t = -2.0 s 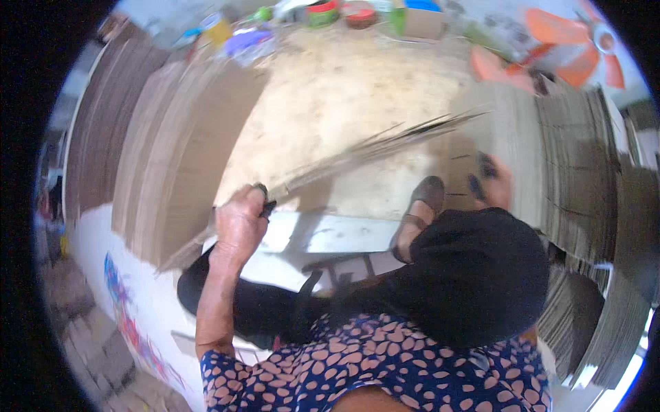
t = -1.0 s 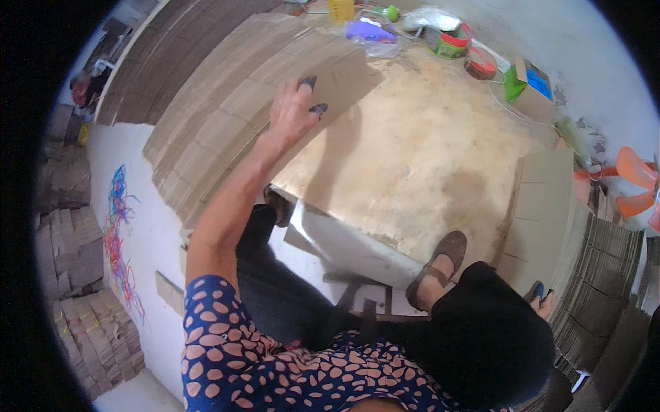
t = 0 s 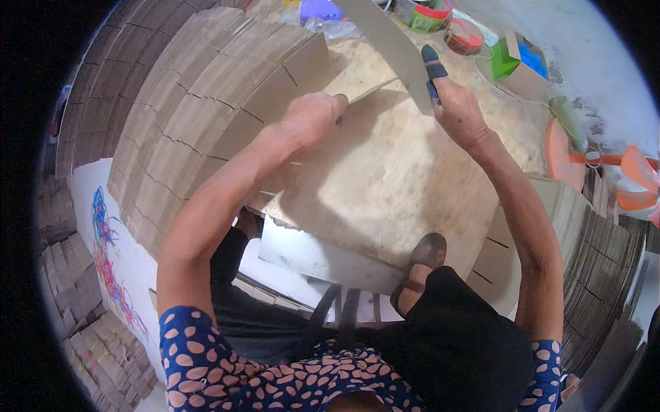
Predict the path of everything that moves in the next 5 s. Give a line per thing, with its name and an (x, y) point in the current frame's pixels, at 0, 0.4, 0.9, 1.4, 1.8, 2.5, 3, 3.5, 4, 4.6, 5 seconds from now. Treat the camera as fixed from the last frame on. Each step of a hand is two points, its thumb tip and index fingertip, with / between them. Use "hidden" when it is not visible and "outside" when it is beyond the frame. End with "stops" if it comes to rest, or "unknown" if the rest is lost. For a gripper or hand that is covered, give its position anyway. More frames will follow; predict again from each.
short slotted cardboard strip: (390, 43) (430, 66) (432, 90) (414, 110) (437, 123) (486, 165) (443, 173) (481, 177) (484, 173) (495, 144) (525, 160)
long slotted cardboard strip: (304, 144) (319, 151) (347, 195) (331, 197) (354, 201) (392, 224) (363, 228) (395, 245) (400, 244) (390, 228) (415, 209)
long slotted cardboard strip: hidden hidden hidden (240, 115) (303, 159) (374, 166) (335, 196) (372, 199) (383, 208) (371, 190) (359, 206)
long slotted cardboard strip: hidden hidden hidden hidden hidden hidden (221, 119) (318, 176) (335, 152) (336, 139) (317, 166)
left hand: (330, 123)/(332, 116) (369, 117)/(373, 109) (427, 147)/(424, 137) (232, 76)/(224, 70) (340, 137)/(333, 130) (438, 136)/(429, 126) (203, 79)/(194, 82) (339, 137)/(340, 134) (381, 106)/(371, 103) (257, 130)/(252, 132) (321, 263)/(315, 227)
right hand: (437, 96)/(427, 67) (459, 122)/(451, 87) (459, 163)/(456, 138) (447, 117)/(450, 104) (458, 135)/(461, 123) (478, 177)/(473, 157) (448, 175)/(445, 158) (476, 166)/(477, 148) (475, 176)/(474, 157) (488, 112)/(479, 96) (531, 222)/(535, 209)

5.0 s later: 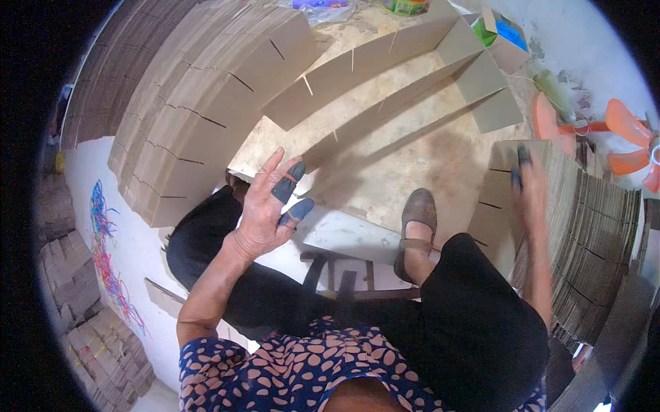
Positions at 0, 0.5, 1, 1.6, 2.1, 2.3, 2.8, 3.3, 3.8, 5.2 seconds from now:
long slotted cardboard strip: (397, 144) (397, 144) (396, 180) (389, 186) (387, 182) (386, 177) (387, 185) (418, 171) stops
long slotted cardboard strip: (351, 70) (351, 70) (351, 70) (351, 70) (351, 70) (351, 70) (351, 70) (351, 70) (336, 85) (377, 88)
short slotted cardboard strip: (500, 196) (517, 205) (476, 167) (432, 153) (418, 144) (408, 143) (384, 127) (377, 118) (367, 121) (367, 142)
left hand: (306, 202)/(300, 161) (366, 197)/(368, 185) (357, 197)/(357, 193) (356, 198)/(356, 194) (360, 194)/(358, 191) (360, 195)/(358, 191) (367, 206)/(364, 195) (298, 95)/(276, 72) (300, 108)/(294, 97) (418, 156)/(405, 143)
right hand: (521, 173)/(523, 159) (525, 242)/(542, 228) (522, 179)/(540, 167) (475, 124)/(465, 78) (461, 125)/(457, 92) (453, 138)/(460, 122) (443, 139)/(442, 119) (438, 153)/(442, 146) (434, 162)/(435, 150) (520, 224)/(539, 213)

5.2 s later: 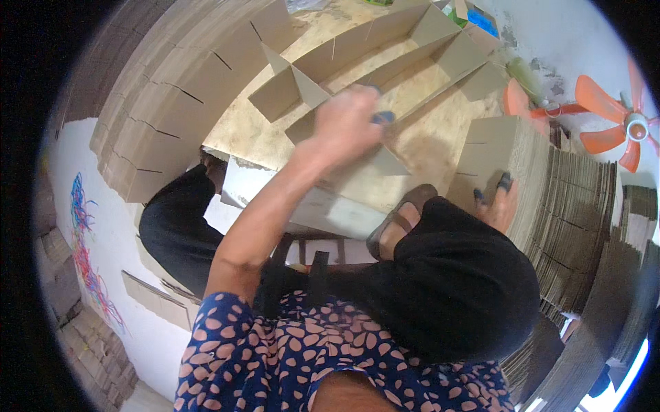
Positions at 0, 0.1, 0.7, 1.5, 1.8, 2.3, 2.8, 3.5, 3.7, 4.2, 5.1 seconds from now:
short slotted cardboard strip: (459, 54) (459, 54) hidden hidden (335, 36) (396, 61) (398, 69) (379, 47) (376, 44) (366, 33) (401, 77)
long slotted cardboard strip: (423, 106) (416, 105) (344, 164) (339, 160) (337, 167) (362, 155) (357, 156) (363, 147) (362, 146) (361, 149) (354, 165)
long slotted cardboard strip: (376, 79) (376, 79) (295, 139) (261, 161) (258, 161) (305, 129) (310, 124) (296, 133) (293, 132) (293, 130) (311, 131)
long slotted cardboard strip: (335, 54) (335, 54) (265, 109) (222, 138) (222, 138) (267, 100) (268, 96) (260, 101) (259, 102) (254, 102) (270, 101)
short slotted cardboard strip: (325, 108) (325, 108) (245, 165) (234, 159) (226, 161) (237, 162) (241, 172) (237, 169) (234, 170) (231, 168) (223, 182)
short slotted cardboard strip: (485, 165) (481, 165) (380, 90) (310, 92) (302, 100) (280, 127) (282, 134) (282, 136) (280, 137) (280, 135) (264, 152)
short slotted cardboard strip: hidden hidden hidden hidden hidden (483, 158) (492, 170) (360, 71) (349, 70) (335, 76) (320, 128)
left hand: (372, 118)/(359, 108) (382, 125)/(370, 117) (315, 179)/(307, 177) (321, 185)/(319, 179) (320, 188)/(317, 186) (315, 194)/(312, 180) (336, 175)/(329, 167) (346, 173)/(343, 162) (346, 172)/(345, 161) (350, 167)/(349, 158) (321, 185)/(316, 177)
right hand: (485, 191)/(504, 178) (484, 199)/(503, 186) (464, 117)/(463, 87) (372, 72)/(366, 63) (362, 83)/(353, 73) (335, 158)/(335, 138) (508, 208)/(518, 200) (430, 67)/(434, 52) (418, 62)/(421, 48) (396, 77)/(394, 68) (521, 216)/(530, 206)

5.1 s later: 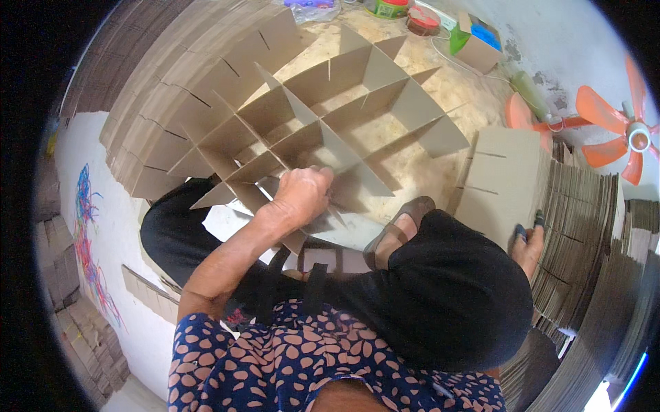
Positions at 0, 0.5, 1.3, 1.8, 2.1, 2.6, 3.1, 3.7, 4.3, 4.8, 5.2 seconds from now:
short slotted cardboard strip: (402, 88) (413, 93) hidden hidden hidden (387, 69) (417, 90) hidden hidden hidden hidden
long slotted cardboard strip: (315, 136) (324, 126) (316, 133) (313, 138) (310, 137) (311, 137) (311, 132) hidden hidden hidden hidden
long slotted cardboard strip: (278, 105) (295, 91) (279, 101) (274, 107) (270, 107) (271, 103) (279, 99) hidden hidden hidden hidden
short slotted cardboard strip: (229, 180) (237, 180) (230, 181) (230, 174) (230, 174) (225, 172) (247, 186) hidden hidden hidden hidden
short slotted cardboard strip: (325, 134) (335, 128) (323, 123) (318, 114) (314, 116) (310, 112) (334, 122) hidden hidden hidden hidden
short slotted cardboard strip: (500, 185) (478, 175) (419, 75) (403, 66) (395, 68) (361, 92) (369, 108) hidden hidden hidden hidden
folded cardboard divider: hidden hidden hidden hidden hidden hidden hidden (326, 98) (181, 305) hidden hidden
short slotted cardboard strip: hidden hidden hidden hidden hidden hidden hidden (494, 181) (508, 165) (371, 28) (328, 5)
long slotted cardboard strip: hidden hidden hidden hidden hidden hidden hidden hidden hidden (223, 80) (237, 76)
left hand: (323, 190)/(319, 182) (326, 177)/(319, 165) (373, 161)/(371, 154) (377, 161)/(374, 155) (378, 161)/(373, 155) (376, 157)/(373, 150) (261, 286)/(270, 240) (183, 161)/(183, 149) (152, 316)/(140, 314) (246, 53)/(243, 39) (248, 52)/(247, 48)
right hand: (522, 233)/(531, 223) (503, 206)/(507, 209) (486, 82)/(489, 70) (464, 72)/(464, 61) (459, 83)/(455, 72) (399, 119)/(395, 118) (350, 87)/(349, 82) (482, 231)/(494, 228) (512, 203)/(515, 195) (417, 76)/(418, 66) (370, 42)/(361, 29)

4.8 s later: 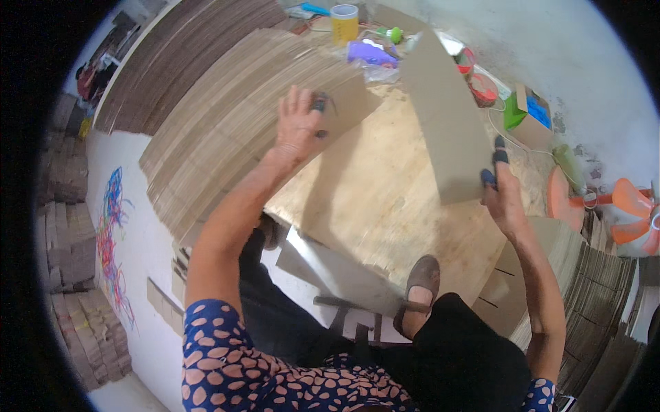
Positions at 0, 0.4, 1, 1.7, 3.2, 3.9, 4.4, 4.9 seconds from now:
short slotted cardboard strip: (449, 118) (405, 79) (416, 95) (457, 133) (469, 154) (457, 183) (468, 177) (480, 173)
long slotted cardboard strip: (294, 149) (310, 148) (322, 174) (361, 201) (388, 233) (369, 251) (385, 253) (408, 257)
long slotted cardboard strip: hidden hidden hidden hidden (367, 185) (375, 202) (378, 207) (399, 225)
long slotted cardboard strip: hidden hidden hidden hidden hidden hidden (318, 155) (349, 179)
left hand: (319, 123)/(316, 106) (321, 122)/(319, 116) (366, 154)/(366, 145) (424, 171)/(422, 166) (385, 175)/(388, 168) (380, 141)/(372, 109) (333, 130)/(327, 123) (386, 155)/(390, 153)
right hand: (488, 183)/(490, 172) (447, 135)/(439, 118) (458, 154)/(453, 121) (482, 195)/(485, 170) (483, 184)/(486, 170) (472, 201)/(476, 185) (475, 198)/(476, 180) (489, 205)/(491, 181)

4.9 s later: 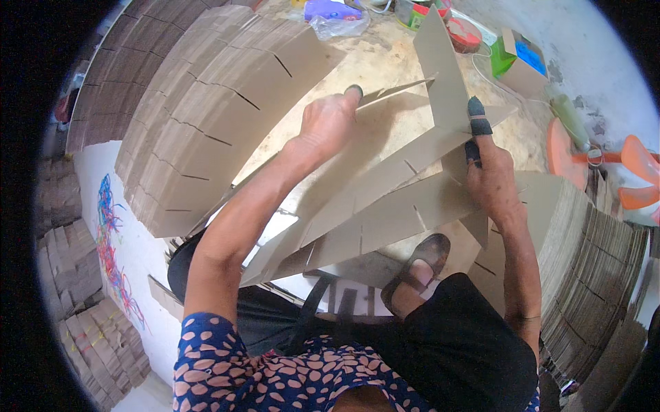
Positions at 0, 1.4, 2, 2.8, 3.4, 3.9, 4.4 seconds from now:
short slotted cardboard strip: (452, 118) (494, 116) stops
long slotted cardboard strip: (376, 227) (406, 182) (408, 202) (377, 222) (418, 224) stops
long slotted cardboard strip: (361, 191) (358, 205) stops
long slotted cardboard strip: (304, 144) (346, 90) (346, 90) (346, 90) (346, 90) (348, 111) (353, 111)
short slotted cardboard strip: (505, 237) (505, 237) (550, 213) (374, 171) (361, 166) (355, 170) (347, 180)
left hand: (343, 111)/(347, 108) (319, 249)/(310, 225) (340, 235)/(333, 231) (356, 228)/(353, 222) (287, 131)/(264, 106) (291, 148)/(292, 143) (294, 145)/(292, 140)
right hand: (473, 159)/(473, 130) (530, 242)/(543, 227) (532, 289)/(547, 278) (455, 209)/(464, 193) (442, 223)/(443, 208) (441, 238)/(438, 225) (417, 230)/(413, 222)

